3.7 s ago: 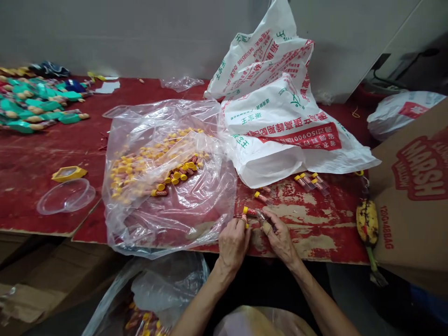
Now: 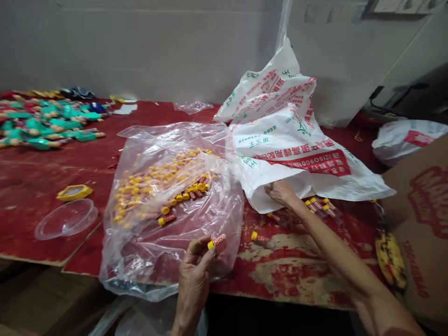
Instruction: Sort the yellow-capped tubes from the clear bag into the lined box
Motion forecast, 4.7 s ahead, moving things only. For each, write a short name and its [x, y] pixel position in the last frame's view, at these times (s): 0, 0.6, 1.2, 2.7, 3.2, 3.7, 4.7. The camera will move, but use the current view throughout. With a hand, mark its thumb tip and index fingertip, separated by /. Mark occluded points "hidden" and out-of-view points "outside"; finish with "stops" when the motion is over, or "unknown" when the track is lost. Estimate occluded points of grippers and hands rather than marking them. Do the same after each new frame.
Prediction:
yellow-capped tube: [217, 242] [273, 267] [285, 278] hidden hidden [307, 235] [307, 235]
yellow-capped tube: hidden hidden hidden [213, 234] [213, 237] [204, 235] [280, 271]
left hand: [217, 248]/[210, 239] [278, 277]/[267, 266] [280, 288]/[284, 272] [210, 241]/[214, 238] [212, 242]/[213, 242] [205, 238]/[206, 232] [269, 281]/[270, 255]
right hand: [272, 191]/[271, 189] [305, 270]/[306, 255] [278, 281]/[275, 271] unknown

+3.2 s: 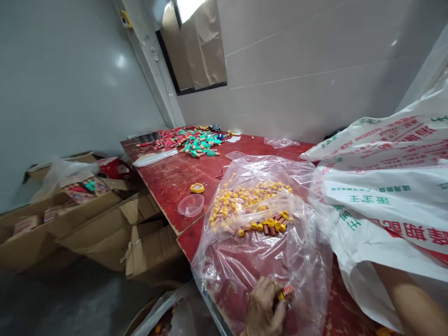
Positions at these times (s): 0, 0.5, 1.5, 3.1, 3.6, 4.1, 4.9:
yellow-capped tube: [286, 293] [277, 283] outside hidden hidden hidden hidden
yellow-capped tube: hidden hidden hidden [250, 245] [287, 282] [283, 277] outside
left hand: [283, 299]/[285, 300] [279, 289]/[280, 281] outside [256, 247]/[252, 239] [286, 286]/[284, 279] [276, 279]/[273, 272] outside

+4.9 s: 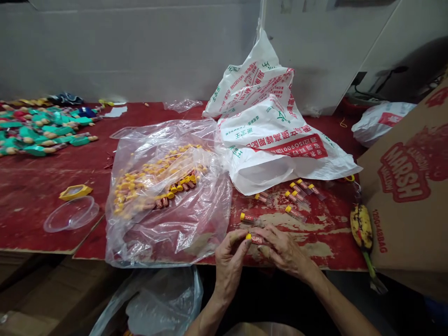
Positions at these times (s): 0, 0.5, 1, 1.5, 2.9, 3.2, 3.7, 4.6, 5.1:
yellow-capped tube: [255, 239] [257, 241] [278, 220] [294, 241] [267, 245] [268, 243] [271, 243] [214, 223] hidden
left hand: [248, 239]/[248, 234] [251, 245]/[254, 234] [228, 229]/[229, 222] [221, 231]/[221, 221] [219, 239]/[220, 228] [219, 240]/[221, 229] [220, 239]/[223, 231] [203, 230]/[206, 221] [214, 228]/[214, 218]
right hand: [264, 246]/[251, 234] [260, 245]/[253, 237] [284, 229]/[280, 218] [296, 236]/[301, 242] [270, 241]/[268, 243] [271, 238]/[269, 240] [280, 248]/[272, 249] [218, 231]/[210, 223] [251, 225]/[247, 222]

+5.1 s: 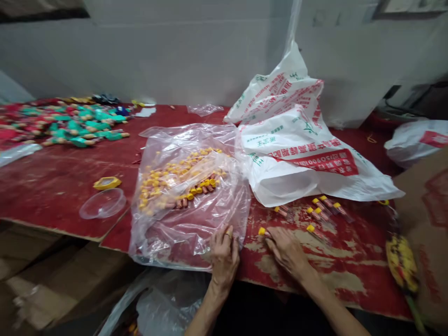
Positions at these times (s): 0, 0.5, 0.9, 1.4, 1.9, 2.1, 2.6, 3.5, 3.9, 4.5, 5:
yellow-capped tube: [316, 233] [316, 233] [316, 233] [316, 233] [316, 233] [316, 233] [316, 233] [316, 233] [316, 233] [320, 227] [274, 225]
yellow-capped tube: [281, 211] [281, 211] [281, 211] [280, 210] [294, 243] hidden hidden hidden hidden [255, 227] [243, 236]
left hand: [233, 236]/[234, 226] [232, 239]/[236, 226] [233, 235]/[234, 223] [242, 237]/[245, 229] [242, 239]/[247, 233] [242, 240]/[245, 230] [241, 240]/[244, 223] [246, 239]/[248, 231] [245, 238]/[249, 228] [248, 239]/[250, 227] [241, 239]/[244, 228]
right hand: [271, 238]/[265, 234] [294, 248]/[295, 255] [268, 235]/[264, 239] [286, 216]/[285, 212] [295, 237]/[298, 244] [293, 240]/[295, 246] [249, 231]/[245, 228] [296, 242]/[301, 253] [292, 239]/[291, 248] [312, 232]/[311, 222] [313, 248]/[319, 258]

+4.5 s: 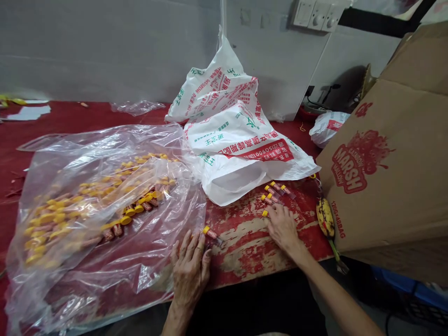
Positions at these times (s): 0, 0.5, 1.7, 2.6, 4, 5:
yellow-capped tube: [267, 216] [217, 232] [217, 232] hidden [216, 230] [214, 240]
yellow-capped tube: [212, 234] [200, 249] [195, 242] stops
yellow-capped tube: [267, 200] [267, 200] [262, 205] [266, 226] hidden hidden
yellow-capped tube: hidden hidden hidden [274, 191] [274, 191] [275, 205]
left hand: [206, 251]/[207, 236] [197, 253]/[199, 240] [244, 212]/[249, 203] [236, 235]/[239, 226] [237, 232]/[238, 224] [240, 236]/[243, 230]
right hand: [267, 220]/[265, 211] [269, 234]/[276, 240] [265, 209]/[263, 207] [268, 222]/[267, 225] [286, 226]/[288, 230] [275, 207]/[274, 209]

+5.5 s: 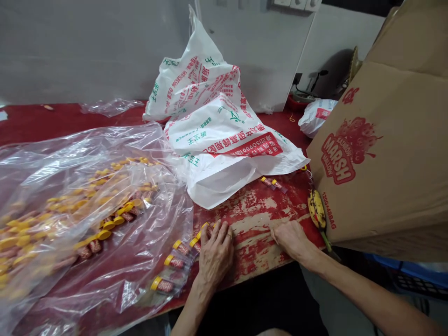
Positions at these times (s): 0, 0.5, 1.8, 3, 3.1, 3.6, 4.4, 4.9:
yellow-capped tube: [247, 213] [228, 221] [221, 217] [221, 217] [221, 217] [221, 217] hidden hidden
left hand: [227, 241]/[232, 232] [211, 270]/[208, 252] [191, 261]/[188, 244] [179, 257]/[175, 242] [181, 256]/[175, 242] [198, 250]/[195, 238] [243, 232]/[243, 217] [241, 231]/[243, 215]
right hand: [274, 231]/[276, 237] [238, 224]/[234, 218] unknown

